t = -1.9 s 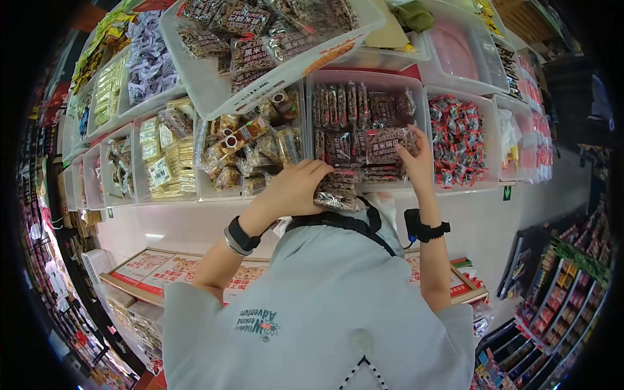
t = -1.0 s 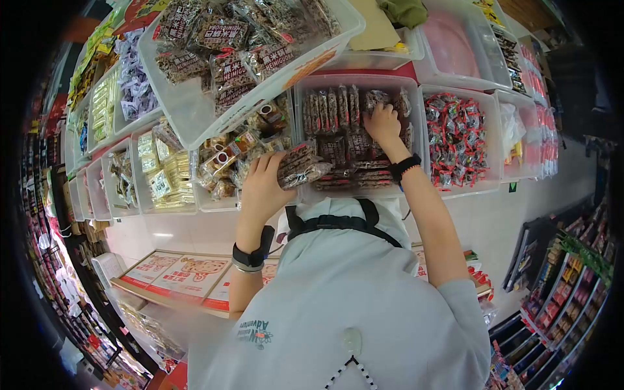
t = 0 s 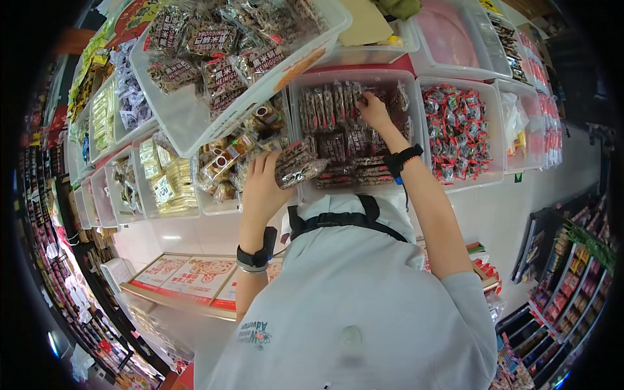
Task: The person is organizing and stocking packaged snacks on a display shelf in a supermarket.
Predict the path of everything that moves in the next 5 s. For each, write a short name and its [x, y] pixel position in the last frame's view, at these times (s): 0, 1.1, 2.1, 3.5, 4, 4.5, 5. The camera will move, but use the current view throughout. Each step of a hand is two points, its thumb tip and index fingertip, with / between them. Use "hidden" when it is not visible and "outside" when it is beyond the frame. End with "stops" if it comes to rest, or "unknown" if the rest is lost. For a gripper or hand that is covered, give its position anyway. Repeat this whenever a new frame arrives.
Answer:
dark rice cracker packet: hidden [305, 175] [338, 158] [370, 107] [373, 97] [367, 96] [368, 105]
stack of dark rice cracker packets: [299, 163] [296, 162] [291, 153] hidden [292, 150] stops
left hand: [292, 185]/[279, 151] [290, 175]/[280, 149] [284, 170]/[278, 146] unknown
right hand: [355, 102]/[364, 91] [330, 181]/[322, 175] [359, 161]/[357, 145] [369, 124]/[376, 101] [368, 110]/[379, 92] [365, 105]/[372, 89] [337, 127]/[334, 119]

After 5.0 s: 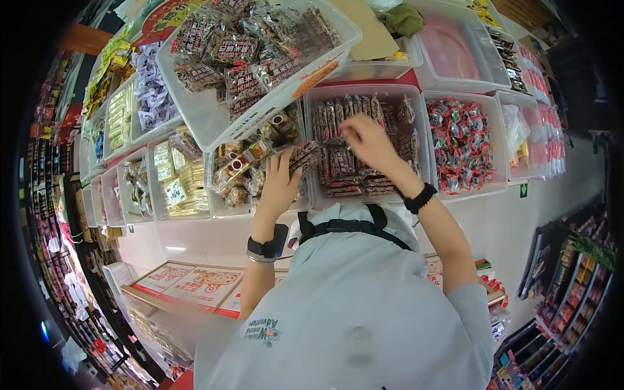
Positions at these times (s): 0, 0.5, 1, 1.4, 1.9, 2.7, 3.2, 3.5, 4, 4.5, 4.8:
dark rice cracker packet: hidden [310, 158] [396, 123] [390, 112] [387, 111] [397, 124] [397, 124] [397, 124] hidden hidden hidden
dark rice cracker packet: hidden hidden hidden hidden hidden [328, 150] [340, 169] [350, 177] [408, 165] [416, 155] [408, 157]
bunch of dark rice cracker packets: hidden hidden hidden hidden hidden hidden hidden hidden [199, 28] [199, 33] [210, 62]
left hand: [298, 171]/[292, 148] [296, 169]/[293, 150] [296, 165]/[290, 147] [299, 170]/[293, 150] [301, 172]/[294, 151] [294, 169]/[296, 162] [300, 179]/[309, 167] [303, 174]/[311, 142] [192, 37]/[173, 28] [201, 29]/[190, 20] [215, 52]/[207, 44]
right hand: [348, 134]/[345, 126] [322, 172]/[314, 166] [412, 119]/[413, 113] [390, 106]/[396, 86] [386, 119]/[394, 110] [348, 136]/[339, 132] [347, 187]/[358, 140] [360, 191]/[363, 169] [409, 182]/[419, 169] [417, 177]/[429, 170] [411, 176]/[422, 166]

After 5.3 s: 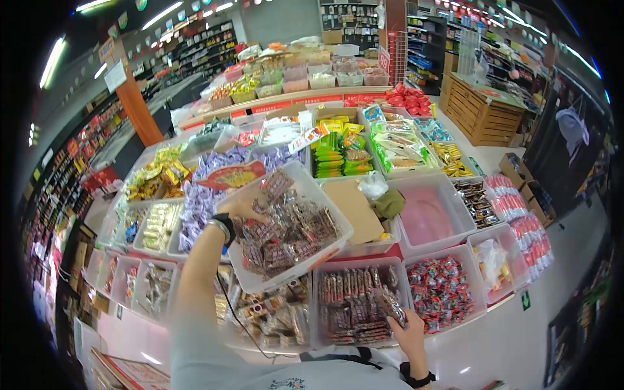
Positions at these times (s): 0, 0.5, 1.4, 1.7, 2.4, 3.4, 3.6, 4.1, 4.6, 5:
dark rice cracker packet: [390, 305] [380, 301] [391, 302] [387, 303] [392, 310] [377, 277] [376, 274] [374, 276] stops
bunch of dark rice cracker packets: [253, 227] [250, 225] [244, 230] [238, 226] [246, 234] [316, 309] stops
left hand: [264, 216]/[263, 200] [266, 219]/[262, 201] [262, 226]/[258, 193] [255, 216]/[252, 196] [256, 236]/[255, 223] [312, 320]/[302, 301] stops
right hand: [389, 318]/[396, 312] [377, 314]/[386, 303] [386, 317]/[394, 309] [383, 316]/[391, 308] [391, 322]/[399, 315] [388, 284]/[396, 277] [383, 284]/[389, 279] [378, 288]/[384, 275] [356, 287]/[364, 270] [353, 287]/[365, 270]

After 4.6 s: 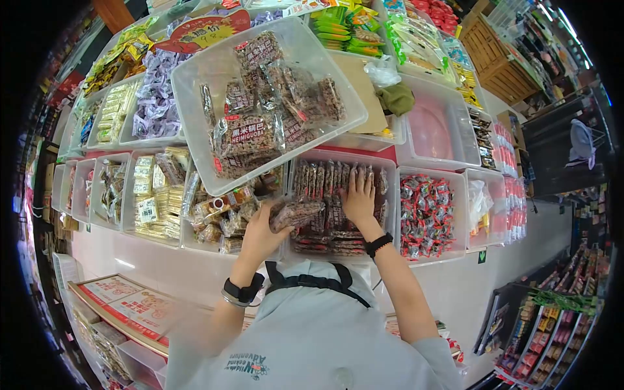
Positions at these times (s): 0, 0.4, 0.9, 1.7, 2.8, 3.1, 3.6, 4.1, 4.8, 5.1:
bunch of dark rice cracker packets: [295, 214] [297, 216] [289, 209] [277, 207] [282, 207] stops
dark rice cracker packet: hidden hidden [300, 208] [314, 195] [384, 180] stops
left hand: [289, 228]/[277, 201] [290, 228]/[275, 200] [289, 224]/[270, 197] [282, 219]/[264, 193] stops
right hand: [343, 191]/[356, 171] [339, 189]/[356, 172] [305, 218]/[308, 200] [317, 214]/[324, 193] [386, 190]/[393, 177] [377, 189]/[388, 167] [383, 189]/[387, 171] [382, 194]/[388, 176] [378, 194]/[385, 178] [379, 196]/[387, 182]

